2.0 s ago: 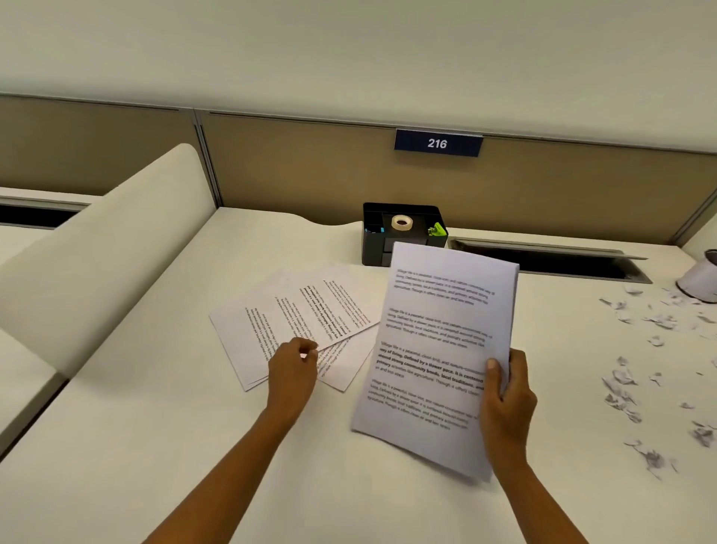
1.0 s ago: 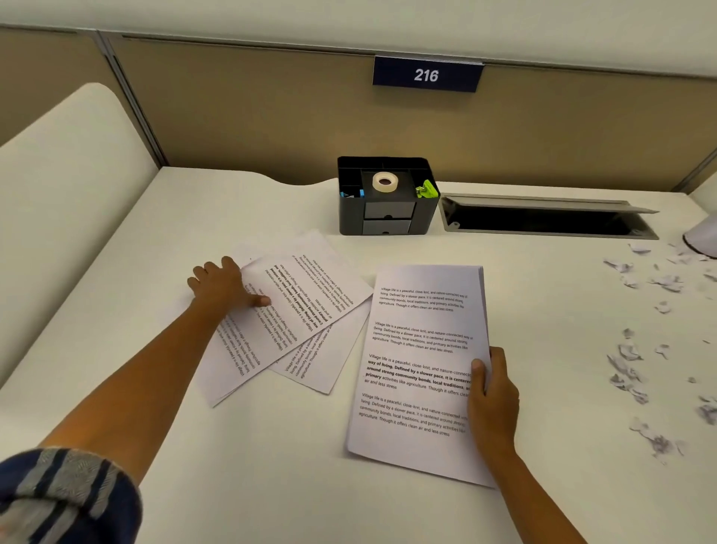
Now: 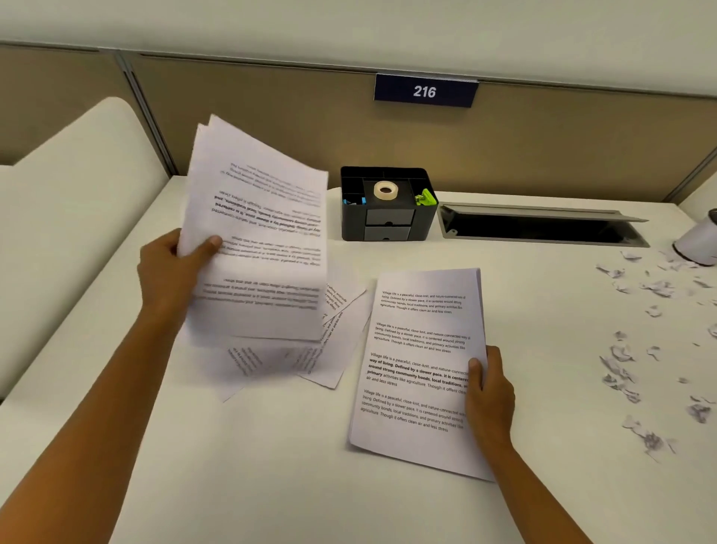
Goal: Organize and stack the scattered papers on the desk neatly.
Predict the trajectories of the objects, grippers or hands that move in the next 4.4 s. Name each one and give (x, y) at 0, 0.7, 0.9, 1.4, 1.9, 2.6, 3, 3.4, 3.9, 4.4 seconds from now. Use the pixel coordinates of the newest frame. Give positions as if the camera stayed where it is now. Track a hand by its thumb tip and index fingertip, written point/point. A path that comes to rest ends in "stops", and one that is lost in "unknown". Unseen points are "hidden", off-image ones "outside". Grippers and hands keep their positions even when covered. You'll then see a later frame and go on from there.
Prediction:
stack of printed papers: (422, 368) (477, 376) (419, 372) (422, 282) (415, 305) (417, 304) (411, 302) (357, 327) (364, 323) (378, 365)
few printed sheets: (258, 238) (401, 354) (411, 340) (422, 279) (416, 305) (417, 304) (411, 303) (461, 306) (441, 344) (386, 369)
left hand: (219, 235)/(210, 238) (358, 333)/(349, 326) (361, 330)/(350, 312) (355, 295)/(349, 278) (351, 287)/(344, 271) (360, 293)/(347, 269) (343, 297)/(350, 283) (328, 294)/(342, 293) (303, 301)/(313, 307) (325, 318)/(320, 310)
right hand: (478, 359)/(476, 354) (476, 361)/(473, 349) (482, 349)/(468, 342) (474, 313)/(485, 293) (470, 316)/(488, 291) (476, 319)/(477, 297) (482, 314)/(492, 305) (539, 315)/(541, 310) (504, 285)/(499, 281) (452, 337)/(453, 335)

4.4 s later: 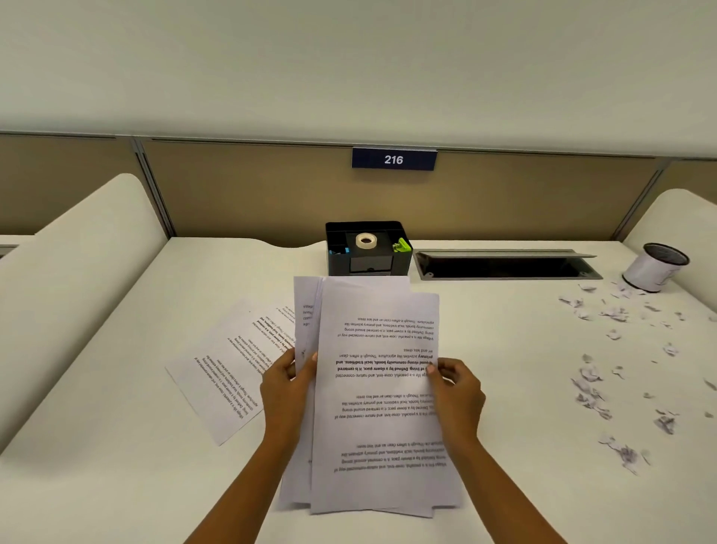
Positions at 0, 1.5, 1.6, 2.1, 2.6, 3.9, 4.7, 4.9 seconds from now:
stack of printed papers: (367, 395) (345, 433) (332, 437) (356, 440) (363, 413) (367, 334) (428, 339) (429, 343)
few printed sheets: (375, 398) (432, 400) (408, 408) (358, 434) (363, 415) hidden hidden hidden
printed paper sheet: (230, 370) (230, 370) (230, 370) (230, 370) (230, 370) (230, 370) (277, 355) (277, 354)
left hand: (318, 353)/(313, 346) (300, 381)/(295, 371) (301, 381)/(299, 372) (291, 377)/(297, 377) (330, 366)/(317, 347) (309, 325)/(314, 314) (247, 368)/(198, 353) (231, 359)/(209, 354)
right hand: (433, 365)/(433, 363) (393, 349)/(386, 356) (359, 370)/(355, 375) (386, 378)/(405, 356) (404, 359)/(424, 353) (420, 346)/(422, 336) (475, 347)/(478, 340) (477, 350)/(480, 344)

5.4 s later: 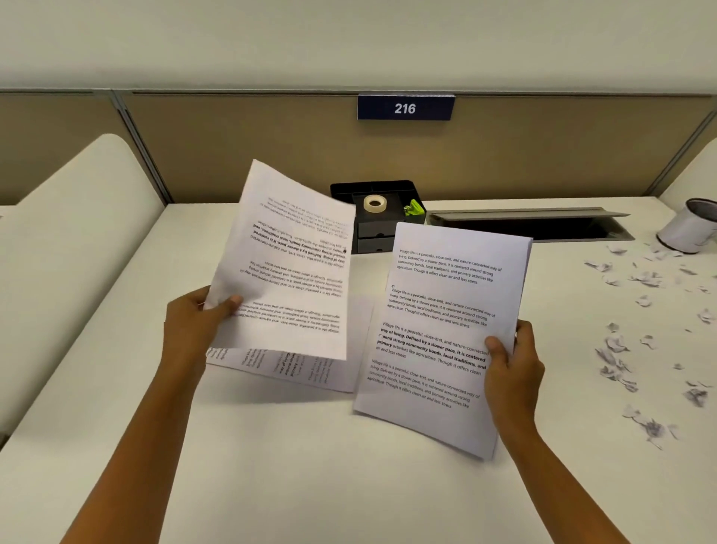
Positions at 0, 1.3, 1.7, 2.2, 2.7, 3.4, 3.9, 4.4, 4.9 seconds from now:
stack of printed papers: (444, 334) (430, 322) (433, 330) (442, 356) (389, 391) (398, 396) stops
printed paper sheet: (286, 267) (361, 394) (385, 397) (376, 398) (390, 394) (399, 398) stops
printed paper sheet: (303, 366) (303, 366) (303, 366) (303, 366) (303, 366) (285, 326) (281, 324) (283, 288) (324, 264)
left hand: (240, 297)/(234, 293) (350, 282)/(358, 275) (401, 302)/(428, 274) (334, 348)/(300, 335) (337, 331)/(325, 319) (286, 344)/(209, 330) (239, 342)/(184, 338) (216, 274)/(206, 282) (259, 183)/(238, 183)
right hand: (496, 337)/(498, 329) (458, 346)/(461, 333) (432, 343)/(432, 335) (433, 365)/(432, 346) (431, 352)/(428, 345) (435, 370)/(439, 354) stops

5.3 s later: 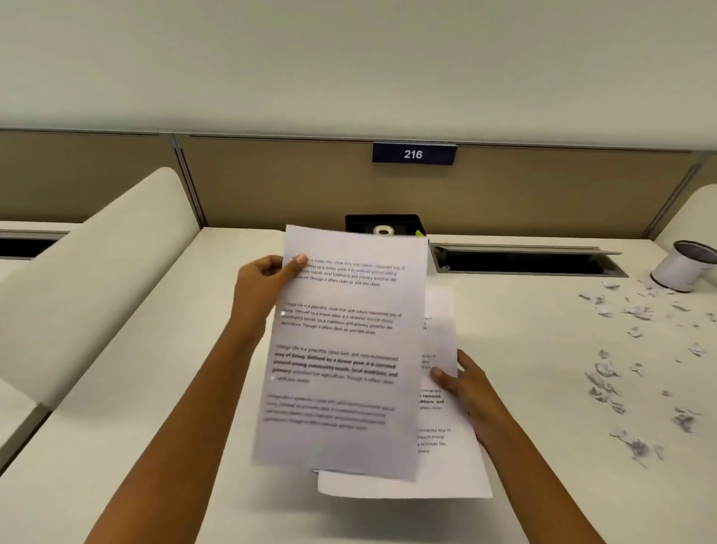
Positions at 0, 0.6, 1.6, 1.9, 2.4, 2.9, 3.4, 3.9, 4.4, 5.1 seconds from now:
stack of printed papers: (431, 409) (370, 402) (380, 371) (385, 357) (380, 360) (375, 367) (373, 366) (372, 370) (353, 348) (367, 381)
printed paper sheet: (345, 350) (365, 461) hidden hidden hidden hidden hidden hidden hidden hidden
left hand: (305, 258)/(301, 269) (326, 320)/(307, 317) (312, 337)/(296, 321) (317, 346)/(312, 337) (303, 343)/(302, 332) (300, 355)/(306, 335) (313, 371)/(317, 364) (312, 323)/(307, 305) (259, 331)/(261, 319) (273, 344)/(270, 351)
right hand: (427, 372)/(432, 351) (416, 353)/(414, 336) (438, 353)/(434, 335) (436, 358)/(432, 338) (432, 355)/(437, 328) (428, 356)/(434, 333) (424, 375)/(419, 360) (418, 368)/(422, 341) (460, 341)/(464, 321) (457, 360)/(459, 346)

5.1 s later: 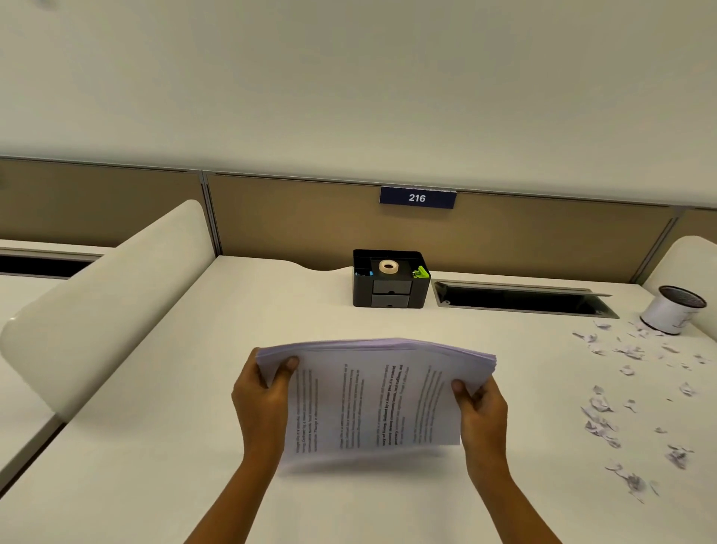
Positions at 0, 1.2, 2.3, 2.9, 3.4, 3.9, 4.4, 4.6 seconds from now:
stack of printed papers: (373, 398) (375, 396) (378, 340) (384, 372) (378, 389) (378, 403) (361, 367) (367, 357)
left hand: (290, 358)/(287, 364) (293, 397)/(290, 387) (326, 333)/(331, 336) (326, 351)/(333, 349) (321, 354)/(320, 352) (346, 341)/(319, 297) (275, 332)/(269, 328) (278, 341)/(275, 331)
right hand: (456, 383)/(458, 370) (453, 410)/(451, 399) (440, 336)/(433, 323) (436, 369)/(438, 359) (438, 379)/(438, 380) (431, 369)/(425, 373) (451, 353)/(488, 319) (443, 365)/(457, 345)

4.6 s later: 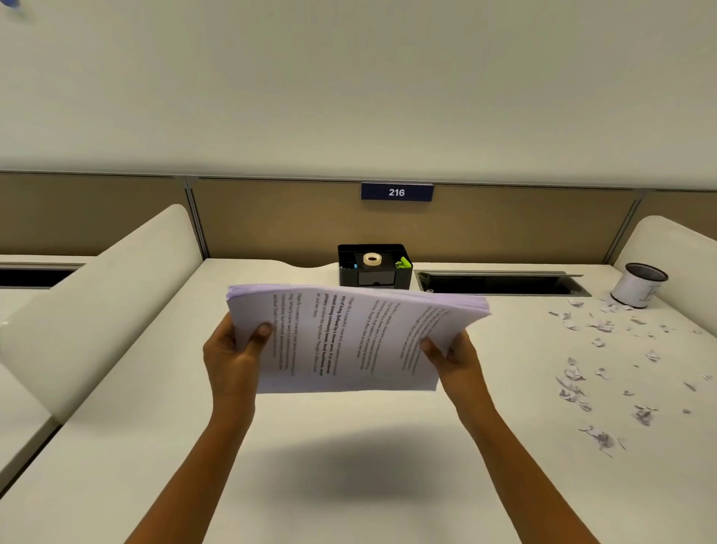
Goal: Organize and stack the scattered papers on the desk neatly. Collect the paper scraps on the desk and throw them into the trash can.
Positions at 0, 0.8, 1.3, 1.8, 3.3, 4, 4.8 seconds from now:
stack of printed papers: (351, 337) (361, 377) (359, 374) (329, 351) (297, 287) stops
left hand: (266, 324)/(263, 316) (281, 356)/(279, 352) (280, 378)/(280, 370) (256, 344)/(260, 347) (293, 304)/(286, 313) (293, 325)/(294, 326) (315, 361)/(322, 360)
right hand: (422, 341)/(435, 323) (438, 371)/(440, 356) (430, 373)/(434, 356) (401, 328)/(399, 320) (365, 341)/(365, 328) (366, 342)/(364, 330) (420, 383)/(413, 365)

